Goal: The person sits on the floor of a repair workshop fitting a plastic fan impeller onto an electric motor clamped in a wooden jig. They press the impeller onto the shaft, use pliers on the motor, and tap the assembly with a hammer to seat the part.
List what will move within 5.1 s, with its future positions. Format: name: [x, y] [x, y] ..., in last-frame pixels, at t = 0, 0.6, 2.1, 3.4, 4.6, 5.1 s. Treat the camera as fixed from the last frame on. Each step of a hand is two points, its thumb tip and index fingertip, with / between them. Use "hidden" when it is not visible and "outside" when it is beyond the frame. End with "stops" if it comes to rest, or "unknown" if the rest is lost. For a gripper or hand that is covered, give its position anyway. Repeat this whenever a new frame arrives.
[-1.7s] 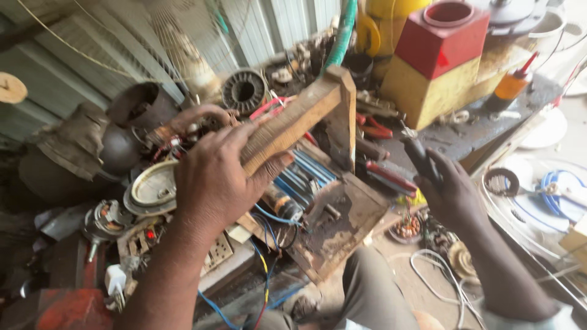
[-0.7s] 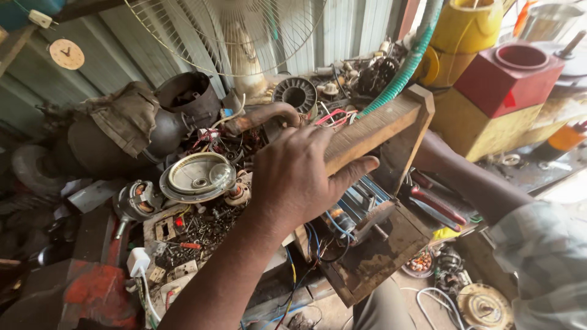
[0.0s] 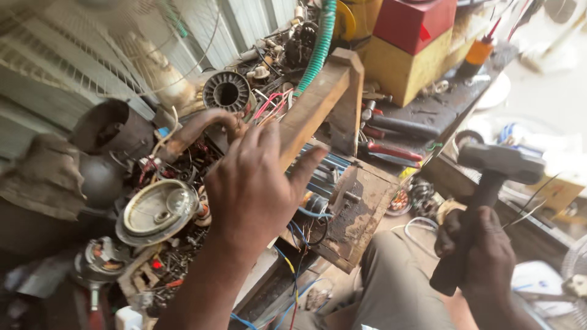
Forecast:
heavy club hammer: [482, 202] [398, 205] [399, 207] [374, 224] hidden [365, 141]
red and black handled pliers: [389, 151] [389, 151] [389, 151] [389, 151] [389, 151] [418, 157]
left hand: [322, 150]/[270, 122] [308, 146]/[266, 121] [303, 146]/[265, 118] [323, 133]/[275, 111] [307, 142]/[265, 119] [314, 131]/[270, 121]
right hand: [479, 213]/[461, 204] [400, 227]/[388, 211] [396, 212]/[384, 215] [395, 228]/[390, 210] [359, 127]/[364, 112] [434, 169]/[438, 162]

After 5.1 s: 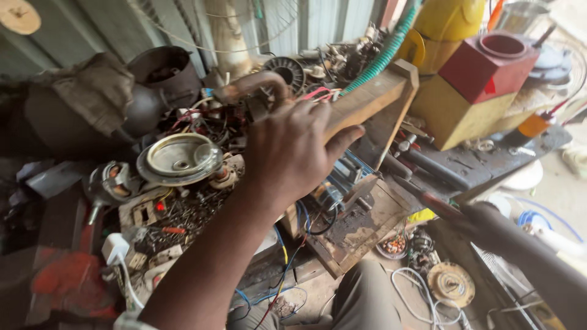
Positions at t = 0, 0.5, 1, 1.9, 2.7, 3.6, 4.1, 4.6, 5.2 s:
red and black handled pliers: [437, 204] [428, 267] [402, 236] [400, 231] [400, 234] [393, 265] [464, 226] [446, 165] [458, 160]
left hand: [359, 134]/[319, 112] [426, 271]/[411, 252] [402, 234]/[406, 228] [405, 239]/[412, 236] [397, 235]/[404, 231] [394, 295]/[383, 252] [314, 272]/[318, 238] [322, 160]/[305, 95] [342, 138]/[319, 100]
right hand: [447, 223]/[452, 218] [426, 300]/[433, 267] [421, 280]/[422, 235] [426, 268]/[426, 251] [405, 267]/[419, 243] [413, 317]/[390, 291] [458, 260]/[468, 245] [447, 184]/[448, 168] [410, 208]/[418, 196]

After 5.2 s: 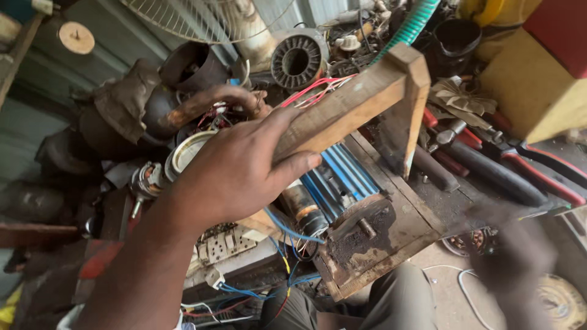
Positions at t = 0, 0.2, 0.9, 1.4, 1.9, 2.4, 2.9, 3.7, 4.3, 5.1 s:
cream plastic fan impeller: [462, 99] [462, 99] [462, 99] [463, 102] [522, 138] [451, 294] outside outside [392, 320] [378, 247]
left hand: [313, 160]/[296, 105] [315, 154]/[296, 104] [323, 143]/[299, 102] [323, 141]/[299, 105] [326, 144]/[299, 112] outside/[364, 296] outside/[367, 293] outside outside/[380, 304] [367, 264]/[359, 243]
right hand: [457, 228]/[468, 214] [396, 251]/[404, 234] [396, 243]/[398, 234] [458, 104]/[484, 62] [581, 146]/[579, 150] [486, 322]/[487, 309] outside outside/[412, 304] [397, 310]/[434, 271] [394, 246]/[408, 220]

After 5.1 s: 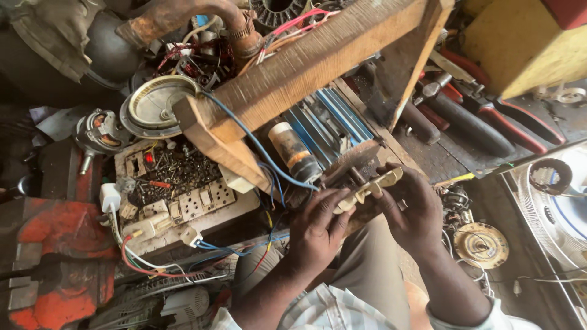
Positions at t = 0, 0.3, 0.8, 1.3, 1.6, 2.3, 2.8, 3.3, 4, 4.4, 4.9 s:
small hammer with black grip: [466, 121] [466, 121] [466, 121] [466, 121] [466, 121] [466, 121] [466, 121] [466, 121] [447, 108] [459, 113] [396, 216]
cream plastic fan impeller: [369, 190] [375, 192] [382, 197] [394, 204] [403, 212] [380, 214] [374, 218] [376, 222] [360, 186] [356, 177] [354, 176]
left hand: [352, 210]/[346, 190] [352, 219]/[349, 191] [358, 228]/[352, 201] [369, 236]/[363, 214] [372, 239]/[365, 214] [350, 233]/[344, 206] [346, 256]/[340, 227] [348, 251]/[339, 225] [346, 208]/[336, 192] [345, 194]/[335, 185] [343, 193]/[331, 187]
right hand: [375, 193]/[389, 168] [380, 194]/[391, 168] [387, 195]/[401, 169] [394, 205]/[416, 178] [402, 215]/[422, 186] [380, 214]/[404, 185] [375, 214]/[400, 183] [373, 215]/[396, 186] [446, 131]/[461, 104] [455, 135]/[474, 114] [400, 237]/[406, 206]

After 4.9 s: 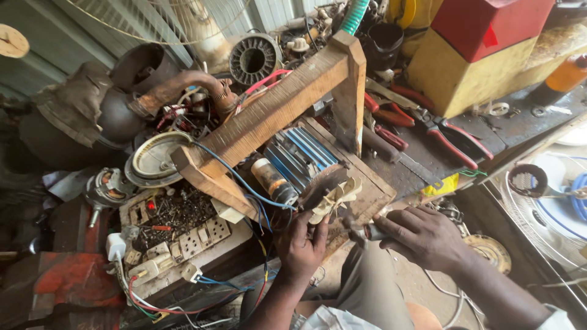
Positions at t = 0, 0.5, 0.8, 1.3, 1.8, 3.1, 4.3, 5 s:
small hammer with black grip: [378, 232] [371, 240] [380, 243] [387, 237] [389, 221] [402, 241] [393, 231] [399, 130]
right hand: [386, 252]/[385, 222] [371, 238]/[372, 215] [371, 248]/[376, 218] [382, 245]/[385, 213] [390, 228]/[393, 206] [376, 250]/[392, 225] [378, 247]/[392, 221] [390, 146]/[397, 126]

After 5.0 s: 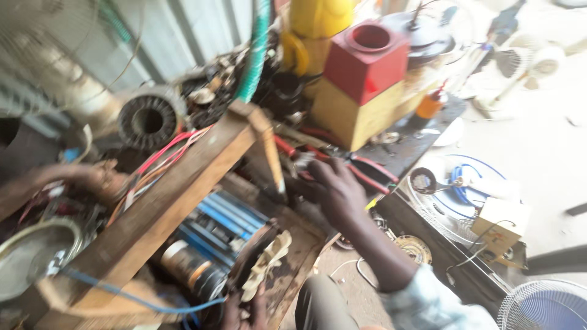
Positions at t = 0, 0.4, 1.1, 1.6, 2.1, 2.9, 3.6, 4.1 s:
left hand: [262, 278]/[248, 271] [260, 283]/[248, 277] [270, 280]/[256, 279] [266, 280]/[249, 273] [269, 280]/[250, 272] [269, 281]/[259, 282] stops
right hand: [309, 188]/[312, 168] [379, 164]/[369, 152] [389, 161]/[380, 145] [289, 253]/[278, 249] [285, 256]/[268, 254] [287, 264]/[266, 255] [286, 269]/[268, 262] [288, 264]/[266, 261]

